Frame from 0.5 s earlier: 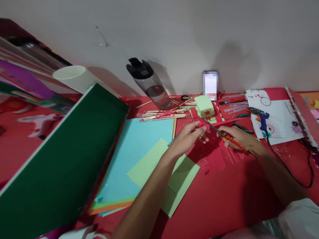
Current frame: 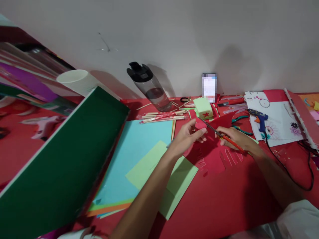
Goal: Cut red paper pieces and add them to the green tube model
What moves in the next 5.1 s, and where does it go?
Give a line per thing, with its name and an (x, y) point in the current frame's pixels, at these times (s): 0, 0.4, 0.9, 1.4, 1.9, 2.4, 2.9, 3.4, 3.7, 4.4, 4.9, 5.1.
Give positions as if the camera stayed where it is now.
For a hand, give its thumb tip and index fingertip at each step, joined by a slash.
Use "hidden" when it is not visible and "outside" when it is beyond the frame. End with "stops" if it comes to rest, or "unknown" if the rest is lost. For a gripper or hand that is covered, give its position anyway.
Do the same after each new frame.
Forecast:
orange-handled scissors: (223, 136) (222, 134) (220, 136) (218, 135) (218, 135) (219, 136) (220, 136) (220, 133) (219, 132) (218, 133) (214, 138) (213, 137)
left hand: (210, 130)/(203, 129) (207, 124)/(201, 128) (206, 123)/(201, 128) (205, 123)/(200, 128) (205, 123)/(201, 129) (205, 123)/(201, 129) (204, 125)/(198, 131) (199, 120)/(193, 120) (209, 125)/(202, 133) (208, 127)/(200, 125) (206, 120)/(203, 127) (205, 121)/(201, 129)
right hand: (216, 145)/(220, 141) (217, 141)/(219, 139) (214, 146)/(217, 139) (214, 145)/(215, 140) (214, 144)/(214, 140) (212, 144)/(214, 140) (213, 145)/(216, 140) (214, 140)/(218, 139) (215, 141)/(217, 138) (209, 141)/(214, 137) (208, 146)/(211, 140) (209, 145)/(210, 141)

